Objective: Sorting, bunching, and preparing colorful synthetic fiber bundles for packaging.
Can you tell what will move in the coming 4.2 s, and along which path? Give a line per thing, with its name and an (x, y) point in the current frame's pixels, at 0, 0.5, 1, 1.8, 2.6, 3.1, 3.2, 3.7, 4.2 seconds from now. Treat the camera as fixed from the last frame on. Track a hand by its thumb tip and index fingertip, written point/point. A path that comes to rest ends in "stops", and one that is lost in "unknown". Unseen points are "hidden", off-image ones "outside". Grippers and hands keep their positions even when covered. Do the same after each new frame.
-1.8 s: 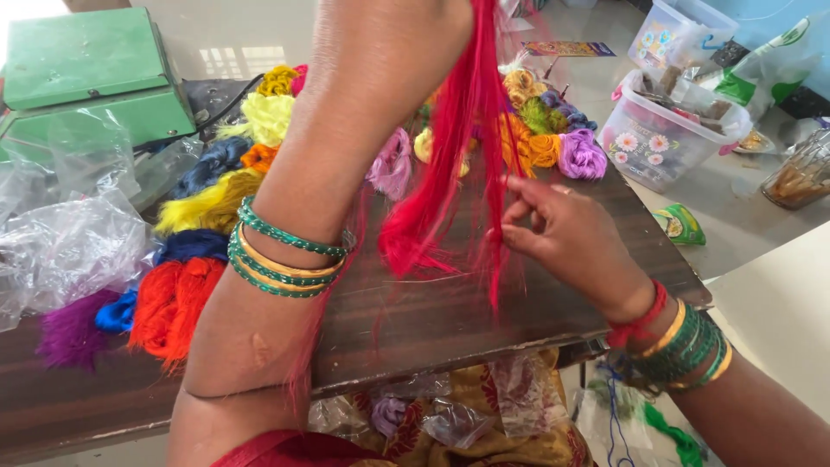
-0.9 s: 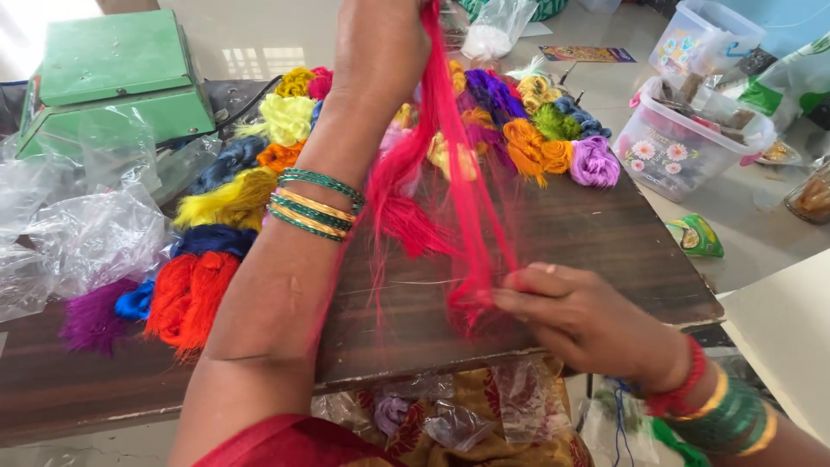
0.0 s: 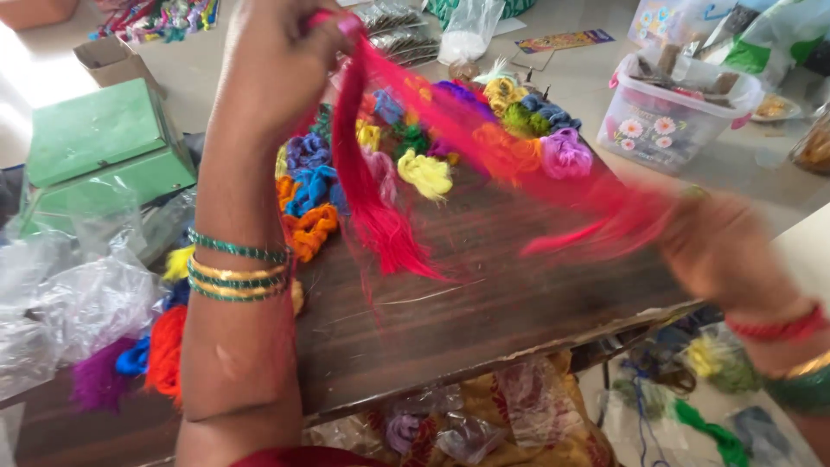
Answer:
bright pink-red fiber bundle: (389, 104) (435, 137) (492, 122) (445, 227) (429, 165) (518, 132) (508, 132) (482, 175) (486, 115)
left hand: (350, 22)/(343, 10) (419, 90)/(410, 81) (367, 72)/(371, 55) (407, 123)/(426, 81) (392, 95)/(409, 79) (352, 45)/(336, 35) (358, 58)/(354, 43) (432, 109)/(443, 88) (352, 78)/(355, 61)
right hand: (663, 196)/(630, 178) (552, 37)/(480, 20) (613, 168)/(581, 169) (419, 175)/(405, 134) (463, 127)/(418, 19) (630, 170)/(612, 156) (679, 180)/(649, 166) (554, 158)/(524, 87) (608, 173)/(587, 175)

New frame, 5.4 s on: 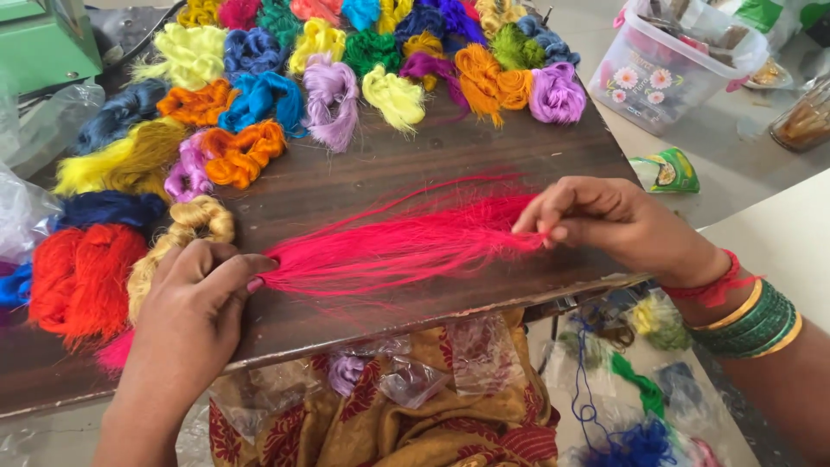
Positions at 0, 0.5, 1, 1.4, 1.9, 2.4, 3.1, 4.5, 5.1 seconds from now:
bright pink-red fiber bundle: (383, 253) (381, 253) (389, 248) (394, 245) (382, 252) (385, 256) (391, 241) (409, 238) (405, 231)
left hand: (244, 290)/(261, 268) (250, 290)/(265, 270) (252, 290)/(271, 271) (253, 290)/(266, 275) (254, 287)/(271, 267) (250, 287)/(263, 276) (292, 299)/(306, 281) (306, 299)/(315, 281) (312, 281)/(303, 254)
right hand: (551, 233)/(547, 231) (530, 254)/(522, 248) (542, 236)/(541, 233) (594, 249)/(565, 244) (534, 250)/(509, 233) (541, 292)/(551, 295) (515, 198)/(537, 189) (519, 226)/(525, 169) (533, 188)/(530, 182)

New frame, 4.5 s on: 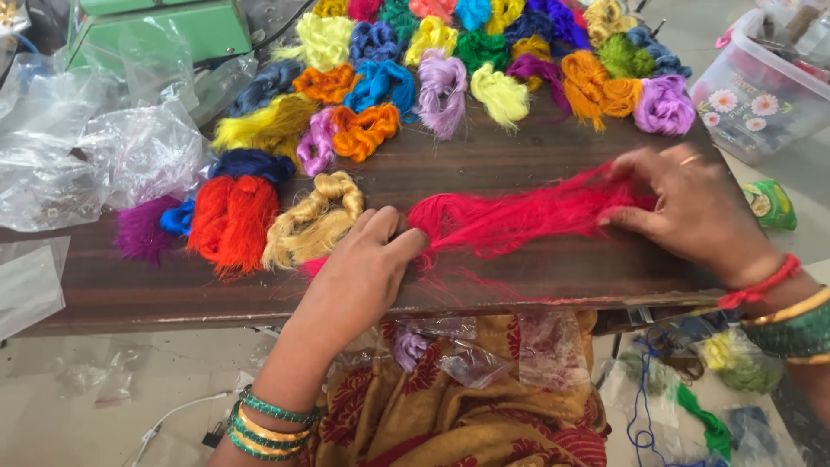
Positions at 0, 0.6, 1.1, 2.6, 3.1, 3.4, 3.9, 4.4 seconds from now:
bright pink-red fiber bundle: (499, 221) (498, 213) (496, 208) (575, 126) (565, 240) (551, 214) (569, 227) (596, 254)
left hand: (404, 261)/(415, 245) (412, 246)/(409, 219) (408, 249)/(413, 219) (449, 113)/(454, 96) (451, 253)/(450, 227) (448, 233)/(448, 218) (418, 237)/(423, 213) (446, 234)/(451, 214)
right hand: (606, 225)/(620, 170) (626, 189)/(625, 183) (604, 190)/(622, 171) (715, 162)/(664, 146) (671, 219)/(674, 127) (552, 233)/(514, 193) (766, 241)/(753, 180) (483, 246)/(442, 204)

